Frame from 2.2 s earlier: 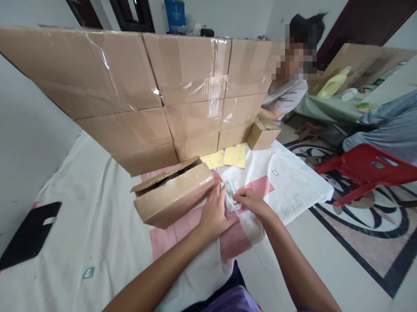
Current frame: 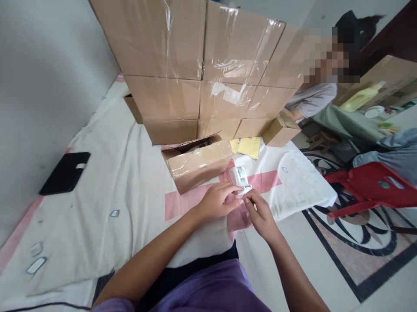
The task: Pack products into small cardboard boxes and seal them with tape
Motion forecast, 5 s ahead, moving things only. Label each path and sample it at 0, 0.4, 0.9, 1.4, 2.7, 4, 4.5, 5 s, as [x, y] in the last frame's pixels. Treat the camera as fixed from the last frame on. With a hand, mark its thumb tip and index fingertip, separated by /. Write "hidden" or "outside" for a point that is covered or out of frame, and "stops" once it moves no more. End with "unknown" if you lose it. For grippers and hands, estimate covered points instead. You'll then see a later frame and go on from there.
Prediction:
small taped cardboard box: [198, 162] [198, 162] [198, 162] [200, 162] [203, 164] [205, 183] [316, 168] [311, 142]
strip of clear tape: [240, 197] [228, 198] [216, 191] [216, 152] [206, 154] hidden hidden hidden
left hand: [240, 198]/[243, 192] [223, 197]/[224, 201] [209, 187]/[209, 179] [194, 180]/[199, 157] [192, 180]/[199, 158] [193, 195]/[207, 189] unknown
right hand: [245, 198]/[243, 204] [230, 199]/[228, 191] [222, 192]/[219, 194] [214, 152]/[218, 157] [209, 156]/[207, 146] [216, 207]/[226, 175] [311, 178]/[330, 176] [255, 140]/[272, 125]

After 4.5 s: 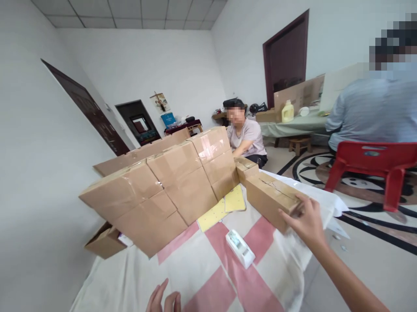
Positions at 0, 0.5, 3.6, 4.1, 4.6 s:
small taped cardboard box: [272, 199] [244, 165] stops
small cardboard box with notched flaps: [104, 242] [104, 242] hidden hidden [195, 256]
purple tissue pack: [126, 240] [126, 240] outside outside outside
right hand: [279, 210]/[293, 196] [214, 209]/[218, 190] outside outside/[193, 307] outside

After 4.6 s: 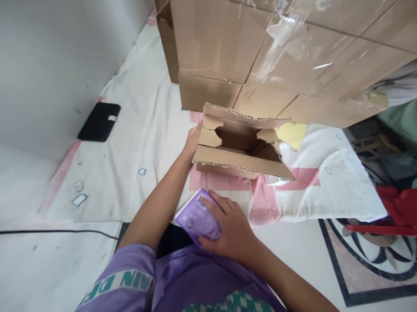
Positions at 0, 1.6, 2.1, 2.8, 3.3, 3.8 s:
small cardboard box with notched flaps: [240, 146] hidden hidden [232, 159] [233, 164] [233, 150]
purple tissue pack: [199, 218] [234, 191] [224, 185] [317, 182] [234, 128] [228, 151]
right hand: [202, 239]/[201, 199] [222, 204]/[221, 201] [222, 186]/[226, 175] [316, 223]/[340, 138] [238, 151]/[230, 103] [230, 168]/[223, 141]

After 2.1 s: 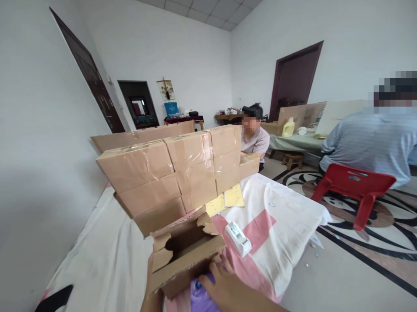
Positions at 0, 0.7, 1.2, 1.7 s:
small cardboard box with notched flaps: hidden [186, 264] [188, 267] [183, 255]
purple tissue pack: [205, 295] [211, 253] [171, 243] [186, 255]
right hand: [205, 298]/[201, 278] [225, 282]/[205, 226] [182, 257]/[162, 230] [194, 270]/[178, 249]

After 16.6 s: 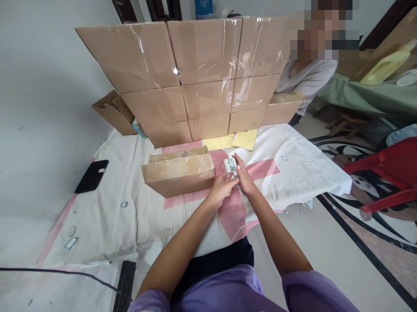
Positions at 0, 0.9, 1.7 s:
left hand: [241, 179]/[236, 176] [239, 170]/[234, 173] [242, 180]/[237, 185]

